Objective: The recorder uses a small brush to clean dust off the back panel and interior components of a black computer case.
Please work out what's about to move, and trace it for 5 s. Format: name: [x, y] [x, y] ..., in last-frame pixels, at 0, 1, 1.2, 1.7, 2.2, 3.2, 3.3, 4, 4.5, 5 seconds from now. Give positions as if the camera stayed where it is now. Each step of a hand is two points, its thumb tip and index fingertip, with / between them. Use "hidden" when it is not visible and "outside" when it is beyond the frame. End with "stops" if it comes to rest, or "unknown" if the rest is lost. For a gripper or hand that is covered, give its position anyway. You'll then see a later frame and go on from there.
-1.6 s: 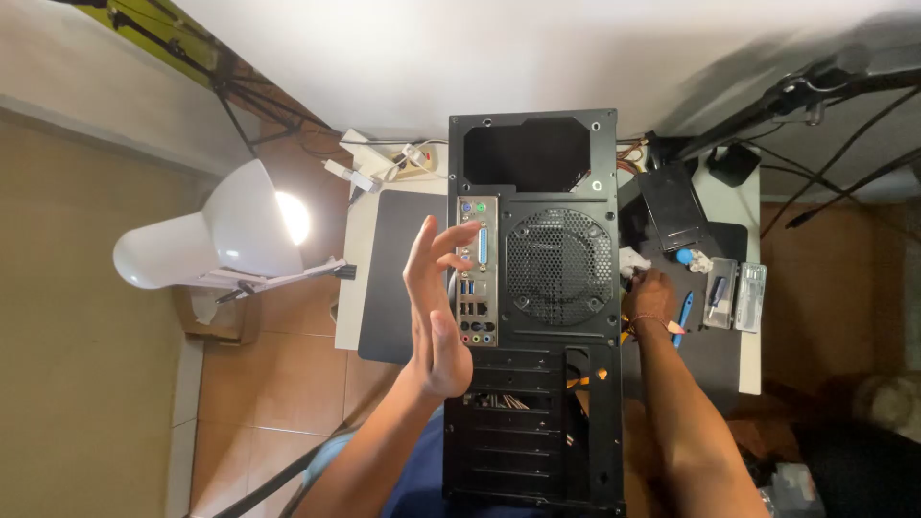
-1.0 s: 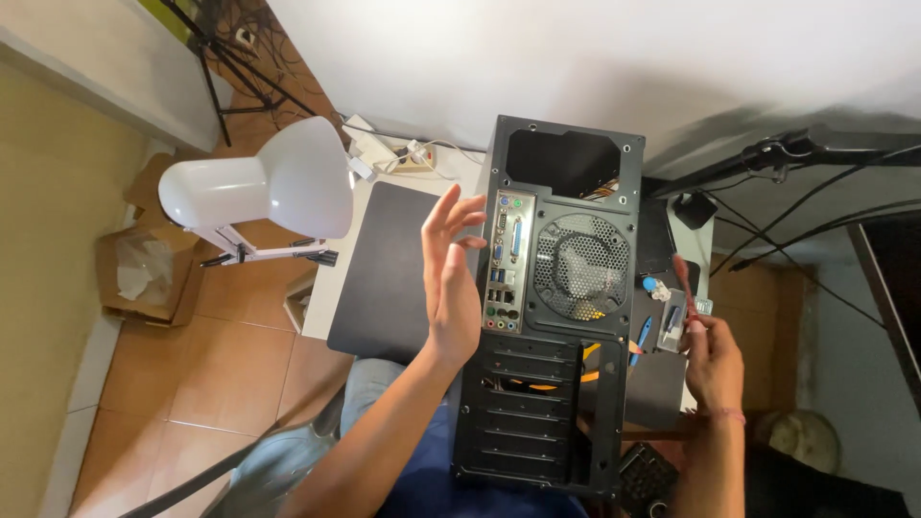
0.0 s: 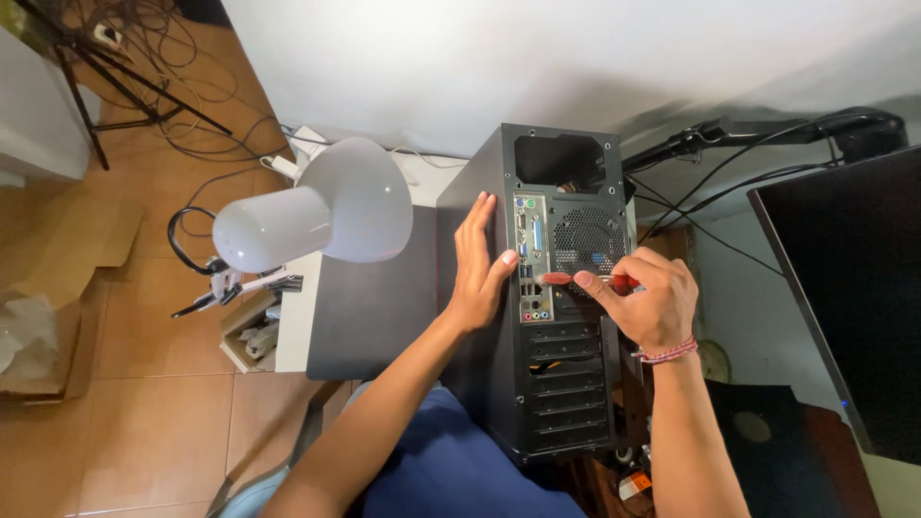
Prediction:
red toothbrush: [590, 281] [579, 278] [585, 274] [578, 281] [647, 273] [654, 243] [642, 235] [595, 209] [579, 200] [575, 199]
left hand: [511, 253]/[489, 199] [516, 250]/[496, 192] [515, 247]/[496, 189] [518, 248]/[501, 191] [515, 259]/[498, 198] [523, 262]/[479, 223] [522, 266]/[474, 230] [518, 207]/[510, 171] [517, 208]/[518, 171] [503, 204]/[504, 167]
right hand: [571, 281]/[617, 294] [562, 272]/[620, 275] [565, 271]/[622, 275] [560, 273]/[620, 276] [636, 275]/[672, 286] [676, 260]/[671, 244] [669, 252]/[661, 236] [606, 212]/[607, 204] [590, 205]/[594, 196] [588, 204]/[593, 194]

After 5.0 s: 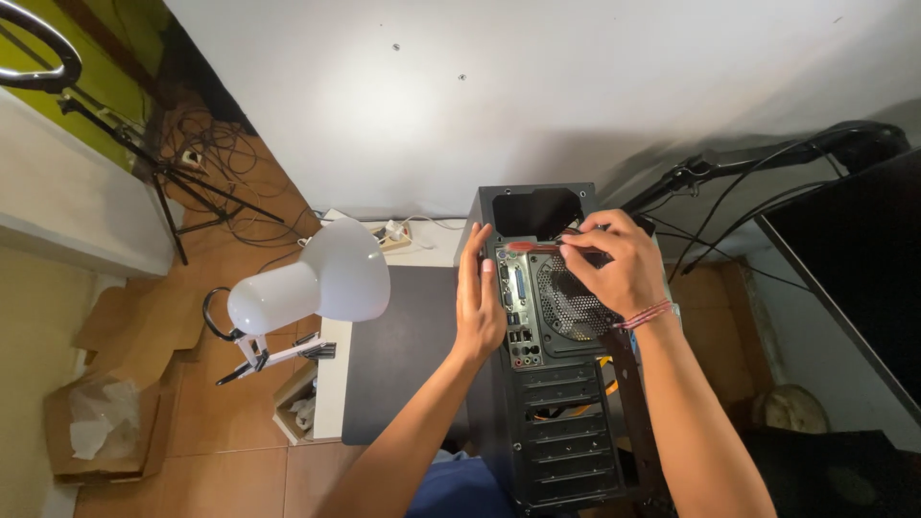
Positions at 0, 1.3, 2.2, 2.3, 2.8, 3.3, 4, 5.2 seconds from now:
red toothbrush: [553, 249] [560, 246] [564, 240] [568, 231] [554, 284] [548, 286] [539, 298] [569, 258]
right hand: [565, 252]/[568, 243] [569, 248]/[582, 251] [572, 247]/[583, 240] [586, 252]/[584, 234] [575, 313]/[565, 281] [562, 317]/[556, 287] [540, 338]/[541, 307] [593, 269]/[573, 253]

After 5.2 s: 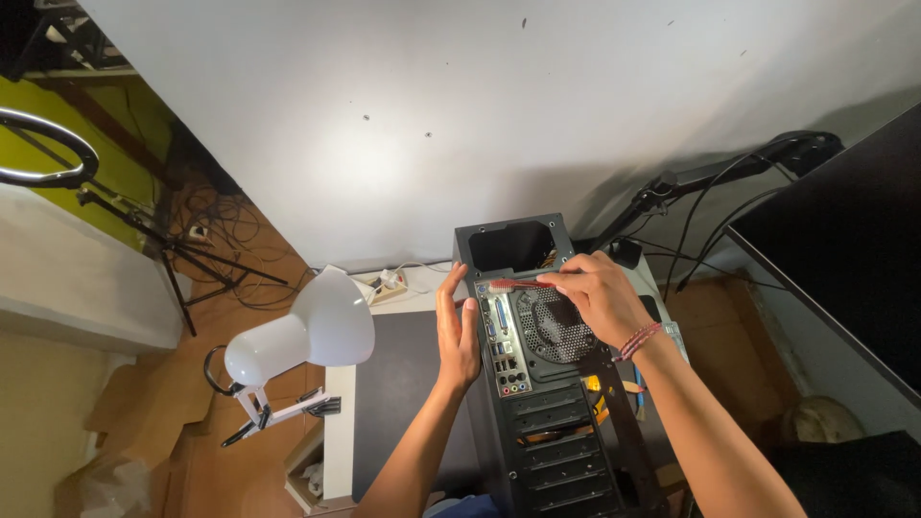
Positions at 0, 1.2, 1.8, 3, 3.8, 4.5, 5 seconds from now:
red toothbrush: [535, 283] [531, 280] [519, 284] [517, 294] [511, 324] [497, 327] [495, 325]
right hand: [559, 290]/[538, 278] [555, 286]/[532, 275] [546, 291]/[522, 279] [547, 291]/[524, 283] [529, 364]/[523, 326] [501, 374]/[502, 339] [498, 372]/[500, 338]

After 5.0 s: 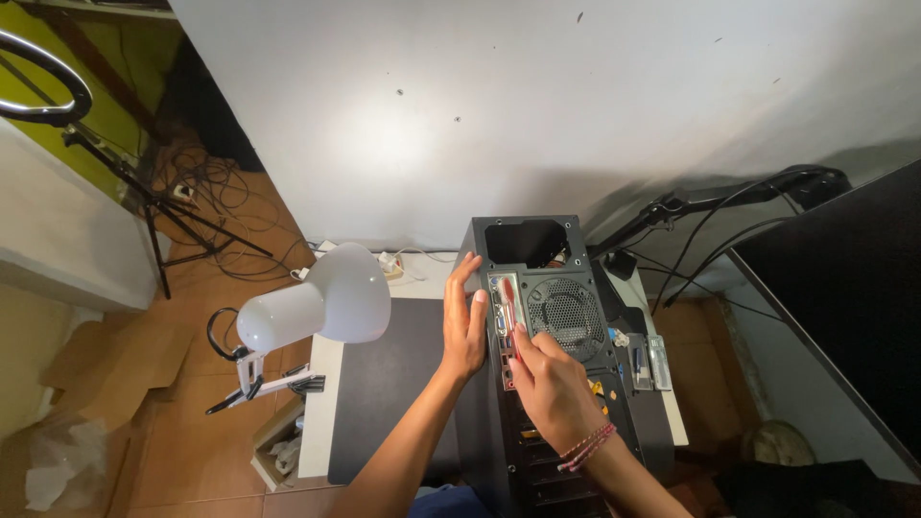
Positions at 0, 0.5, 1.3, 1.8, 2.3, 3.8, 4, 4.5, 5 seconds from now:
red toothbrush: [512, 317] [517, 332] [545, 285] [537, 277] [537, 277] [547, 310] [532, 315] [527, 324] [532, 332]
right hand: [511, 363]/[515, 330] [521, 379]/[524, 341] [581, 302]/[556, 279] [575, 281]/[547, 270] [572, 280]/[544, 269] [561, 342]/[556, 311] [549, 354]/[545, 318] [530, 370]/[535, 333] [536, 376]/[539, 338]

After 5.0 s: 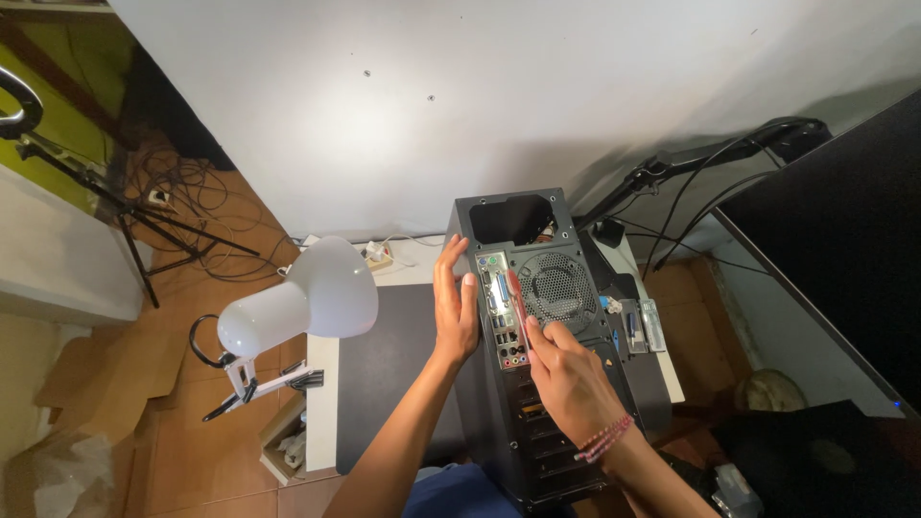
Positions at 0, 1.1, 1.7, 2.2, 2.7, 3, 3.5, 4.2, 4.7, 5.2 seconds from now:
red toothbrush: [521, 309] [531, 328] [528, 319] [530, 337] [548, 336] [568, 301] [574, 287] [587, 297] [593, 286] [578, 301]
left hand: [468, 275]/[462, 242] [467, 276]/[462, 241] [469, 275]/[463, 241] [468, 276]/[462, 243] [469, 275]/[462, 240] [470, 275]/[462, 240] [480, 277]/[469, 243] [478, 278]/[468, 263] stops
right hand: [529, 353]/[529, 314] [545, 369]/[538, 330] [540, 362]/[535, 323] [543, 386]/[540, 348] [564, 377]/[555, 339] [587, 340]/[583, 301] [597, 310]/[588, 287] [594, 305]/[586, 291] [609, 298]/[609, 283] [598, 302]/[594, 290]

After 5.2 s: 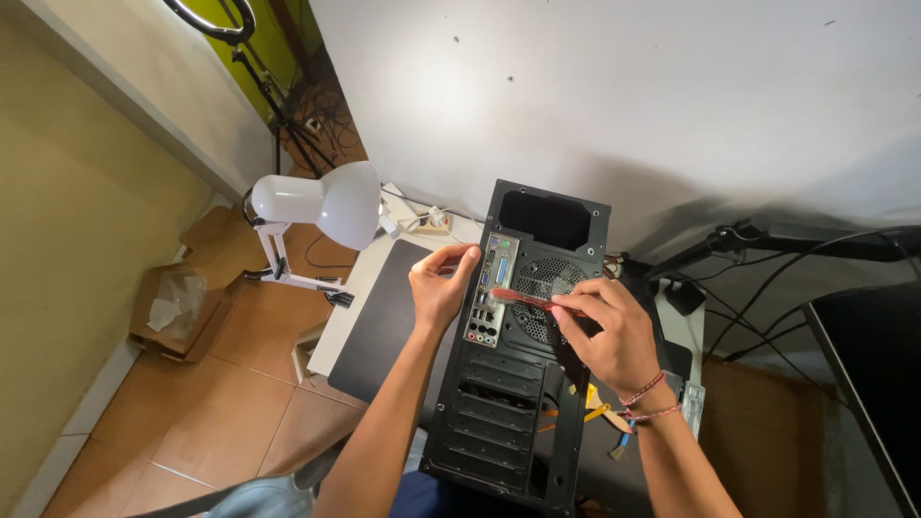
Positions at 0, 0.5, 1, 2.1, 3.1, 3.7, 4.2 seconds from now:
red toothbrush: [541, 302] [533, 308] [536, 280] [497, 290] [468, 283] [498, 301] [484, 289]
left hand: [475, 251]/[474, 244] [476, 249]/[473, 245] [475, 247]/[473, 237] [485, 237]/[485, 209] stops
right hand: [559, 311]/[562, 299] [550, 317]/[552, 306] [555, 310]/[554, 281] [485, 332]/[499, 307] [458, 325]/[473, 296] [493, 344]/[504, 316] [478, 330]/[489, 301]

